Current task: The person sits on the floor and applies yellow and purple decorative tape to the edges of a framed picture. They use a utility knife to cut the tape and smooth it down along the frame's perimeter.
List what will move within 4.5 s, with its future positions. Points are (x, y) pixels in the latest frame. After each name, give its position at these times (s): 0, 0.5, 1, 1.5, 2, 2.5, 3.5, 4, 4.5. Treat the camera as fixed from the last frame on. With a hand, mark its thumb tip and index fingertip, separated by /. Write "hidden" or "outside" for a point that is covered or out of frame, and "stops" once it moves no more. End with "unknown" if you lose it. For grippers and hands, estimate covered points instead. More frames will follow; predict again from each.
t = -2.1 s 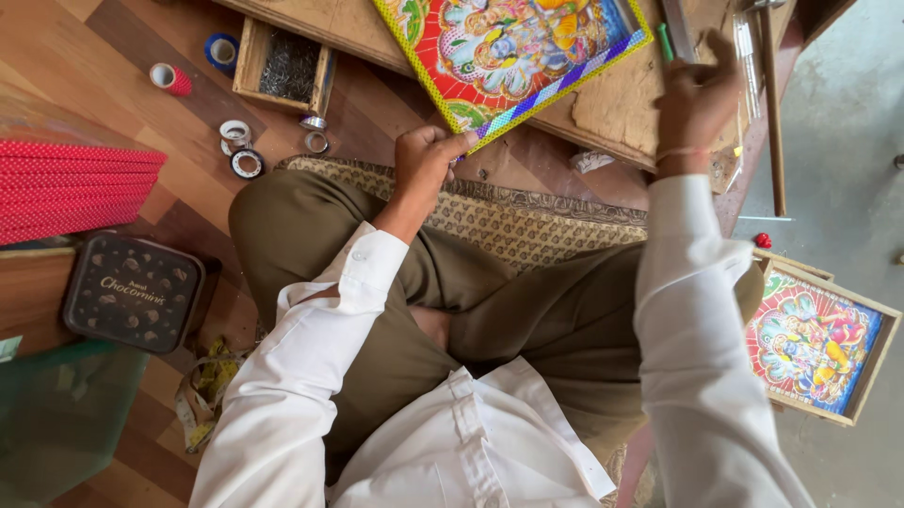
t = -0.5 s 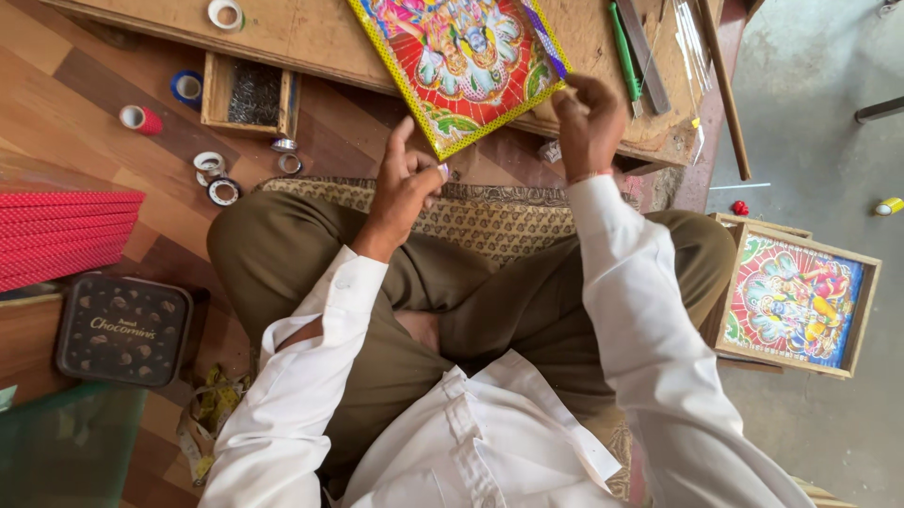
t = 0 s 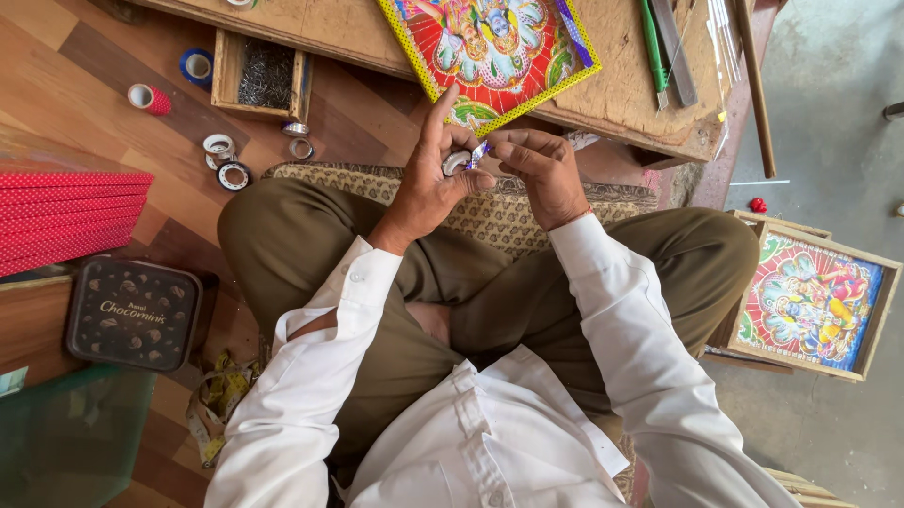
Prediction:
roll of purple and silver striped tape: (462, 161) (458, 156) (432, 141) (430, 144) (433, 141) (433, 142) hidden hidden hidden
left hand: (496, 184)/(451, 86) (486, 159)/(469, 148) (464, 131)/(438, 146) (460, 133)/(438, 143) (462, 131)/(440, 132) (460, 131)/(441, 129) (459, 131)/(441, 113) stops
right hand: (507, 148)/(496, 140) (499, 142)/(498, 145) (597, 60)/(597, 64) (593, 60)/(591, 68) (593, 60)/(592, 66) (592, 64)/(599, 52) (569, 70)/(606, 55) (514, 106)/(564, 79) (666, 60)/(722, 52)

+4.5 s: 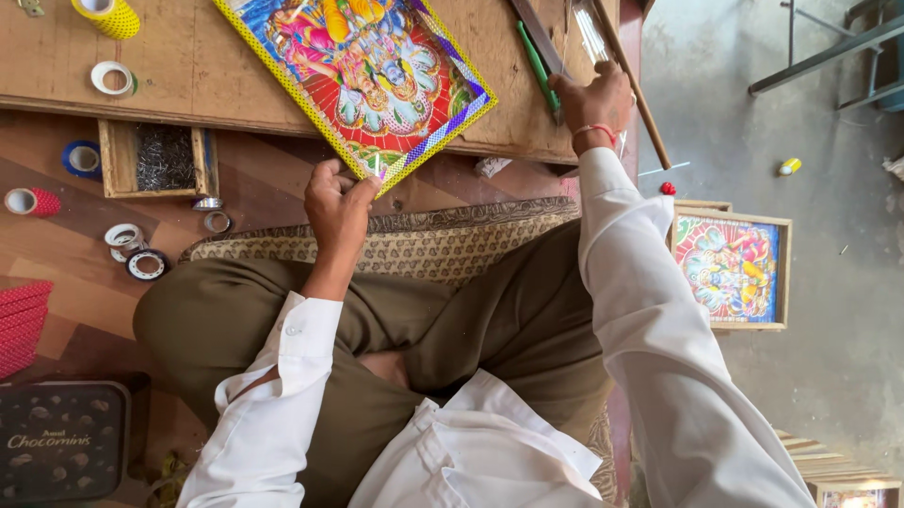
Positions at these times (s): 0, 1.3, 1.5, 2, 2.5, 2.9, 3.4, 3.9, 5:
framed deity picture with yellow border: (356, 68) (356, 68) (356, 68) (356, 68) (356, 68) (376, 81) (355, 92) (356, 79) (351, 89)
roll of purple and silver striped tape: hidden (368, 202) (369, 205) (354, 191) (370, 205) (382, 216) (288, 204) (349, 213) (375, 191)
left hand: (377, 176)/(354, 162) (364, 175)/(352, 161) (366, 175)/(353, 160) (345, 161)/(354, 154) (382, 177)/(376, 187) (391, 179)/(400, 187) (262, 170)/(235, 158) (341, 191)/(300, 146) (389, 198)/(375, 206)
right hand: (555, 79)/(601, 66) (396, 182)/(399, 134) (394, 184)/(394, 137) (399, 189)/(400, 145) (565, 63)/(587, 42) (439, 168)/(447, 158) (477, 123)/(473, 106) (472, 95)/(482, 71) (398, 179)/(398, 180)

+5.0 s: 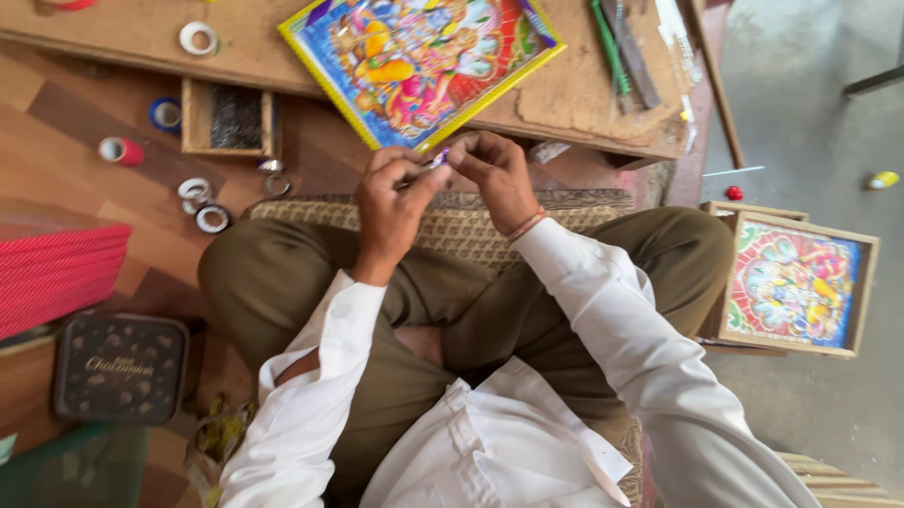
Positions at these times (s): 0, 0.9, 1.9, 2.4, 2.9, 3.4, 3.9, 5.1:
roll of purple and silver striped tape: (428, 164) (368, 168) (367, 170) (369, 166) (367, 167) (367, 167) hidden hidden
left hand: (442, 172)/(427, 179) (395, 158)/(388, 158) (393, 156)/(387, 158) (398, 154)/(387, 162) (396, 156)/(386, 161) (396, 157)/(384, 162) (398, 156)/(383, 144) (410, 153)/(391, 145)
right hand: (452, 154)/(451, 155) (560, 45)/(562, 45) (558, 45)/(572, 30) (561, 41)/(570, 33) (561, 40)/(565, 32) (558, 40)/(564, 35) (512, 76)/(568, 45) (615, 77)/(651, 64)

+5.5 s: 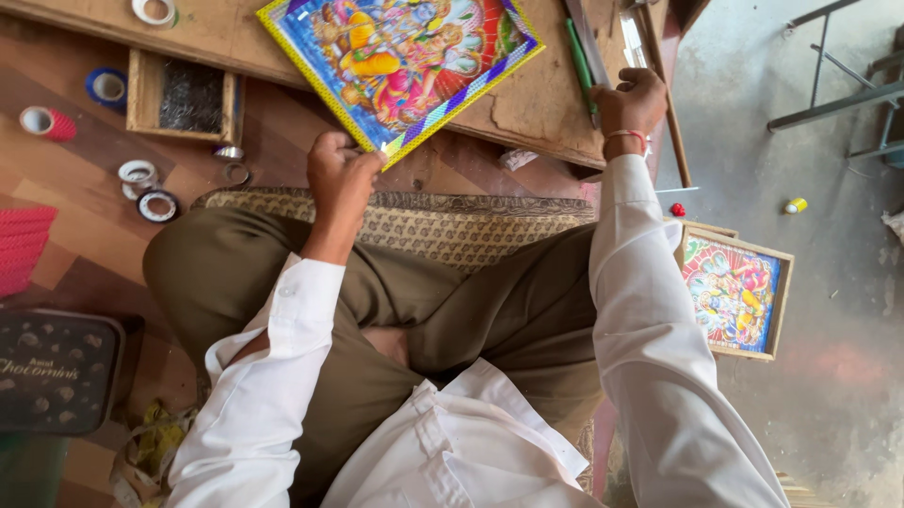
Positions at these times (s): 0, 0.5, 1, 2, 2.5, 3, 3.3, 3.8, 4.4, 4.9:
framed deity picture with yellow border: (401, 54) (401, 54) (401, 54) (401, 54) (426, 57) (386, 41) (407, 67) stops
roll of purple and silver striped tape: hidden (368, 175) (374, 180) (361, 176) (378, 179) (372, 181) (391, 173) (408, 178) (361, 166) (367, 164)
left hand: (382, 152)/(363, 138) (375, 152)/(371, 142) (377, 158)/(373, 145) (362, 129)/(366, 145) (379, 135)/(385, 138) (374, 143)/(376, 129) (407, 169)/(362, 99) (427, 184)/(394, 122) (395, 157)/(375, 170) (396, 157)/(385, 160)
right hand: (594, 87)/(626, 71) (410, 151)/(408, 115) (408, 154)/(408, 121) (599, 83)/(627, 61) (449, 154)/(450, 144) (522, 85)/(517, 64) (460, 158)/(452, 147) (438, 171)/(433, 173) (526, 83)/(527, 84) (518, 89)/(521, 89)

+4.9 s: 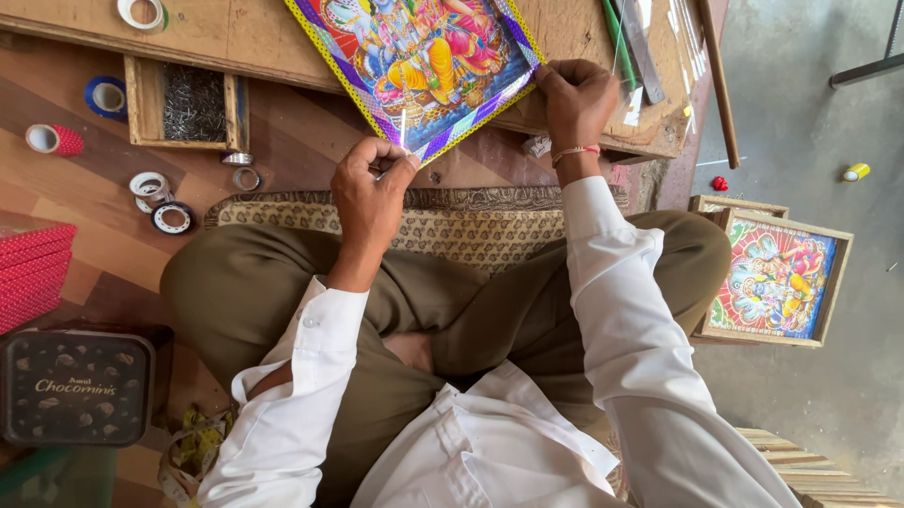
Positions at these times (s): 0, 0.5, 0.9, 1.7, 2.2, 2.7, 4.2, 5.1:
left hand: (413, 156)/(401, 160) (413, 154)/(402, 161) (412, 155)/(399, 159) (409, 157)/(396, 160) (408, 156)/(386, 142) (408, 153)/(401, 146) (409, 145)/(405, 137) (400, 149)/(408, 137)
right hand: (545, 67)/(548, 67) (544, 69)/(548, 68) (543, 63)/(551, 55) (542, 61)/(548, 58) (532, 65)/(549, 62) (413, 140)/(504, 102) (482, 127)/(484, 80) (436, 153)/(437, 116)

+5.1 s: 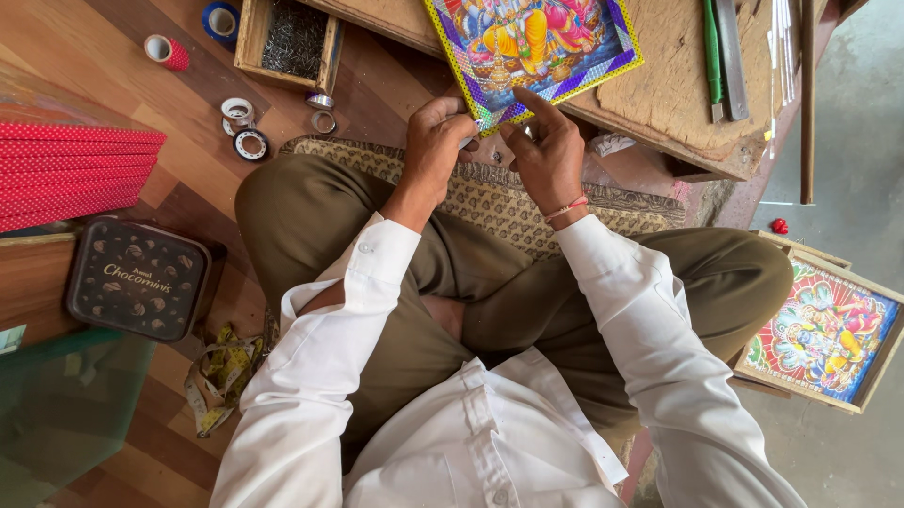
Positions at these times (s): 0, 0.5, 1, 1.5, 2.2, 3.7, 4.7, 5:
framed deity picture with yellow border: (531, 40) (531, 40) (531, 40) (531, 40) outside outside hidden hidden
roll of purple and silver striped tape: (465, 140) (464, 141) (450, 138) (381, 14) outside stops
deity picture in plain wooden frame: (819, 330) (819, 330) (819, 330) (819, 330) (819, 330) (819, 330) (819, 330) (838, 340)
left hand: (474, 116)/(483, 108) (471, 121)/(482, 111) (456, 110)/(465, 115) (412, 5)/outside (496, 110)/(491, 108) (469, 22)/(475, 28) (471, 50)/(477, 56) (449, 94)/(451, 92)
right hand: (507, 128)/(515, 92) (504, 130)/(514, 92) (499, 134)/(515, 93) (734, 36)/(769, 10) (613, 53)/(630, 52) outside (691, 25)/outside (851, 363)/(881, 382)

